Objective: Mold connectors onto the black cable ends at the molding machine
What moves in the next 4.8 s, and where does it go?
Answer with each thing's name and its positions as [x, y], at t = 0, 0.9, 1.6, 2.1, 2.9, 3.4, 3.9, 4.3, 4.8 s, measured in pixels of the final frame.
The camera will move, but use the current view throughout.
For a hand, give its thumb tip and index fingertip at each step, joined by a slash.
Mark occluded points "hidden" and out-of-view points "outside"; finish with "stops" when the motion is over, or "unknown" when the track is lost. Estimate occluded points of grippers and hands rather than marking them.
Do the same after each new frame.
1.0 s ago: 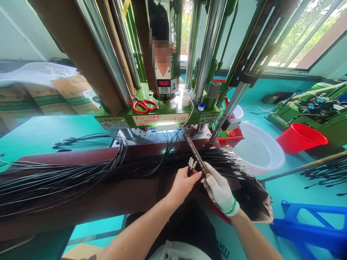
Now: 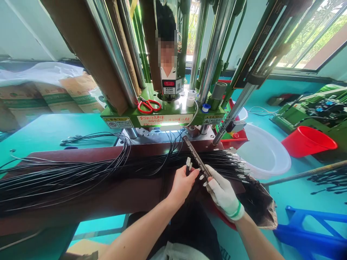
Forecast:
slotted metal fixture bar: [200, 162] [199, 166] [199, 166] [199, 166] [198, 166] [199, 166] [187, 154] [179, 146] [176, 145]
bunch of black cables: [191, 173] [189, 175] [189, 176] [190, 176] [190, 176] [191, 177] [185, 165] [181, 158] [178, 156]
left hand: [201, 168]/[194, 173] [195, 164]/[188, 169] [185, 156]/[186, 166] [189, 160]/[186, 171] [186, 156]/[180, 170] [186, 155]/[181, 167] [186, 176]/[188, 169] [159, 168]/[161, 170] [158, 144]/[158, 146]

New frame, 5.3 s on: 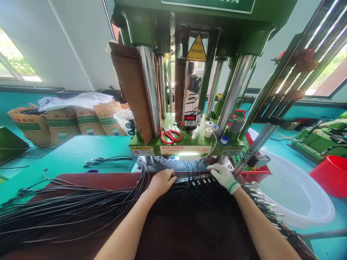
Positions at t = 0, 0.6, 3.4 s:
right hand: [212, 170]/[207, 170] [213, 170]/[207, 170] [183, 144]/[183, 141]

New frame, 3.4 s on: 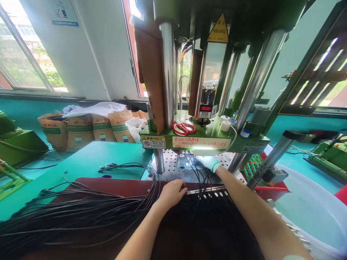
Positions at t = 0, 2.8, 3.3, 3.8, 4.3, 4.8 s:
slotted metal fixture bar: [205, 190] [204, 189] [204, 189] [204, 189] [207, 190] [215, 174]
bunch of black cables: [209, 204] [209, 204] [209, 204] [209, 204] [214, 207] [219, 193]
bunch of black cables: [201, 173] [170, 242] [155, 212] [146, 192] [140, 179] [140, 179]
left hand: [185, 188]/[184, 189] [172, 194]/[175, 200] unknown

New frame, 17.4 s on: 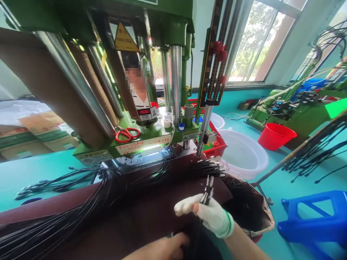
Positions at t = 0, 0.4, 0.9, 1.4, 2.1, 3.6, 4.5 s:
bunch of black cables: [205, 202] [193, 211] [190, 212] [186, 209] [178, 198] [132, 203] [176, 193]
left hand: outside/[187, 248] [198, 211]/[199, 219] [193, 206]/[197, 212] [190, 198]/[194, 206] [185, 194]/[183, 194] [127, 211]/[135, 219] [179, 188]/[181, 197]
right hand: [197, 206]/[186, 211] [190, 184]/[184, 175] [196, 184]/[187, 179] [185, 191]/[175, 186] [191, 184]/[198, 191] [204, 179]/[206, 185] [178, 174]/[170, 173]

